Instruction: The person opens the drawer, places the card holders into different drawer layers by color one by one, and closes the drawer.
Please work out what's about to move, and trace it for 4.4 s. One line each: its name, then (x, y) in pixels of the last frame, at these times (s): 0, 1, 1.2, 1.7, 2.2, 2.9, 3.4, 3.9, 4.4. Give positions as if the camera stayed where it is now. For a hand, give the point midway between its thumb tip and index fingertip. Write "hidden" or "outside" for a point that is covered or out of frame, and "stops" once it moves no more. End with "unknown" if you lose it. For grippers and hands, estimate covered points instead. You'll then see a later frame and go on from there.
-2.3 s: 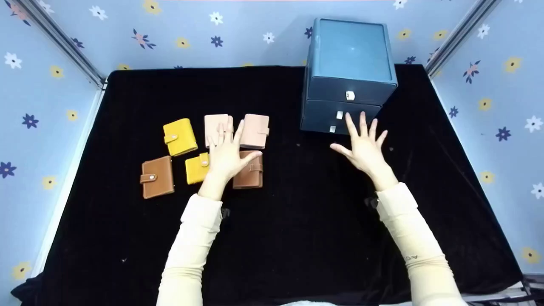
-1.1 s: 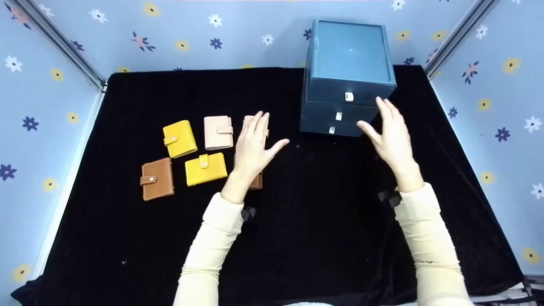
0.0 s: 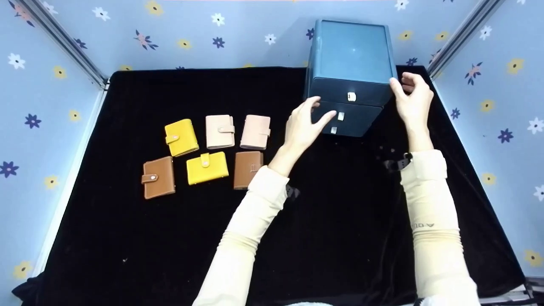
blue plastic drawer: (352, 92) (352, 92) (352, 92) (352, 92) (352, 92) (353, 100) (354, 107) (353, 114) (354, 116)
left hand: (321, 102) (343, 98) (344, 98) (347, 96) (347, 95) (347, 108) (347, 122) (346, 134) (346, 140)

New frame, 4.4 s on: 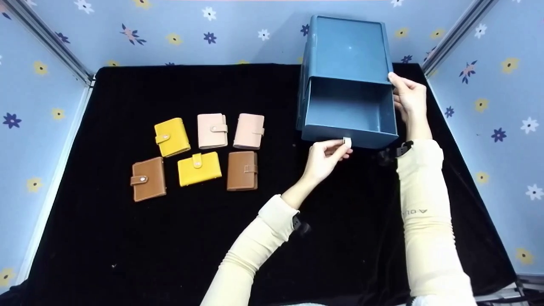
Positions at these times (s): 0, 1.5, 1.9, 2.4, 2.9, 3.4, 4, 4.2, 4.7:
brown card holder with plain strap: (242, 171) (242, 171) (242, 171) (242, 171) (243, 170) (243, 170) (244, 168) (248, 165) (257, 154)
left hand: (342, 141) (265, 151) (248, 152) (240, 157) (240, 162) (238, 163) (239, 159) (242, 156) (252, 144)

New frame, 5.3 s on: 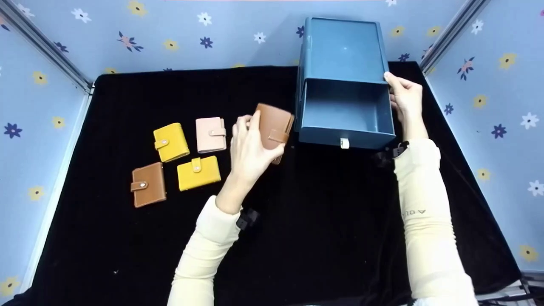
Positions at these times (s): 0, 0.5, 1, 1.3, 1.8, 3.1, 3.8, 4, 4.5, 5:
brown card holder with plain strap: (271, 133) (293, 105) (322, 93) (340, 90) (353, 93) (357, 103) (346, 114) (330, 115) stops
left hand: (265, 123) (287, 97) (317, 84) (333, 82) (348, 84) (352, 98) (350, 97) (347, 94) (320, 93) (291, 100)

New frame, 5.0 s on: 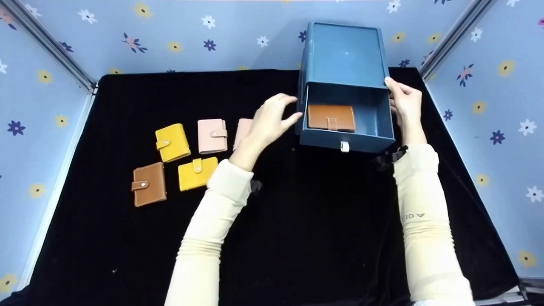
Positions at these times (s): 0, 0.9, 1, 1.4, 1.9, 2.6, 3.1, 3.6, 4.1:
left hand: (292, 102) (218, 124) (210, 127) (183, 138) (159, 151) (145, 168) (146, 173) (144, 173) (148, 164)

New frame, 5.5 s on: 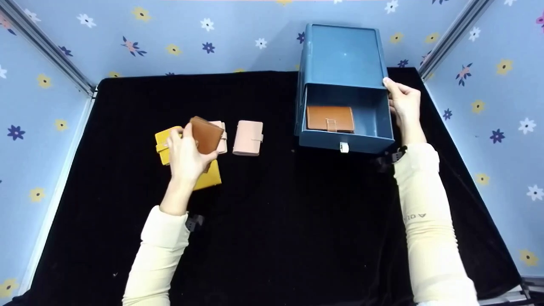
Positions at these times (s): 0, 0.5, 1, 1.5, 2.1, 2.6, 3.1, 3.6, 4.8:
brown card holder with metal snap: (204, 143) (229, 131) (259, 118) (287, 101) (321, 88) (342, 89) (349, 100) (342, 114) (342, 114)
left hand: (199, 134) (225, 122) (254, 111) (281, 95) (313, 85) (333, 88) (343, 97) (346, 107) (343, 139)

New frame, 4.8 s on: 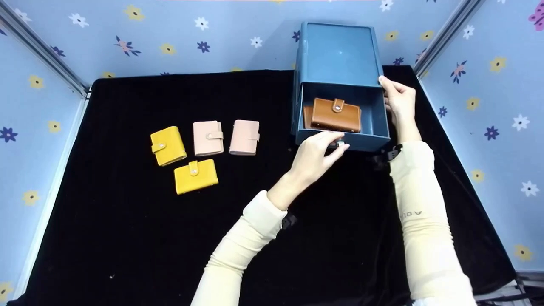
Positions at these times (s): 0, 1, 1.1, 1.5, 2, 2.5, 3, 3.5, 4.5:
blue plastic drawer: (343, 119) (343, 119) (343, 119) (342, 119) (343, 118) (343, 112) (343, 106) (341, 100) (340, 96)
left hand: (339, 137) (335, 149) (336, 149) (337, 150) (337, 145) (337, 133) (337, 120) (337, 108) (336, 105)

